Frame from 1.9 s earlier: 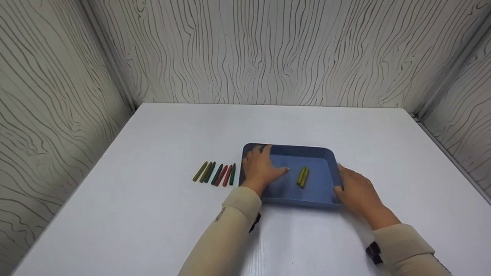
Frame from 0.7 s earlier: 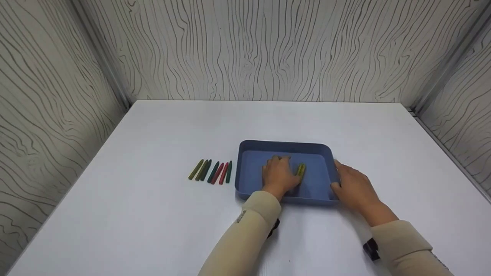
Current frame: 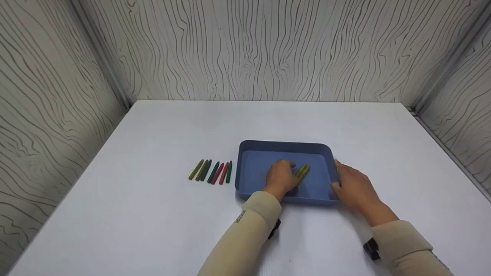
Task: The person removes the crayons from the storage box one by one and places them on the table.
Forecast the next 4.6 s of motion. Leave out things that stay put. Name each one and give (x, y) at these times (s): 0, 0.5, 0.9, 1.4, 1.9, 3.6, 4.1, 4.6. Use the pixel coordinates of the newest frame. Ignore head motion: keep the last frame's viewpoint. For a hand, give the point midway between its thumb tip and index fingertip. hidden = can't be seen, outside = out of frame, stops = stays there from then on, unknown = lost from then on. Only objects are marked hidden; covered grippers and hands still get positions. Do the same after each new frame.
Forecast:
yellow crayon: (302, 172) (301, 173) (291, 168) (270, 152) (236, 145) (192, 168) stops
left hand: (302, 178) (303, 182) (293, 177) (272, 163) (238, 157) (193, 178) (195, 174) (199, 166)

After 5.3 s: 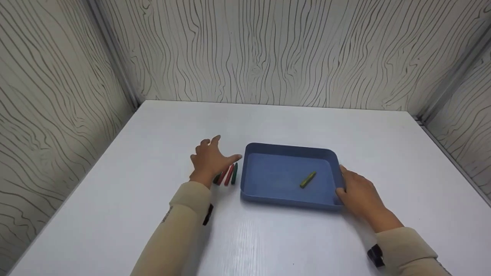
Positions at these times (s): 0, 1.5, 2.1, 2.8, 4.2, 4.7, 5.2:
yellow crayon: (308, 179) (308, 179) (309, 179) (309, 179) (294, 165) (260, 156) (217, 156)
left hand: (236, 152) (309, 175) (312, 184) (308, 189) (292, 176) (258, 169) (217, 170)

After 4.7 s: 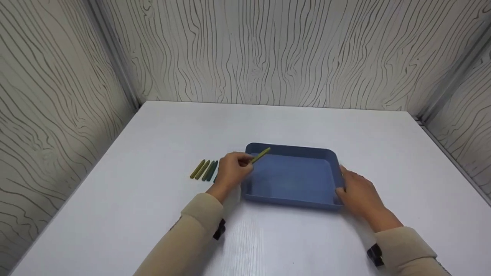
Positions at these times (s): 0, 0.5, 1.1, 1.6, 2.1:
yellow crayon: (260, 156) (218, 156) (192, 161) (193, 166) (193, 167)
left hand: (258, 168) (217, 170) (192, 174) (191, 179) (192, 180)

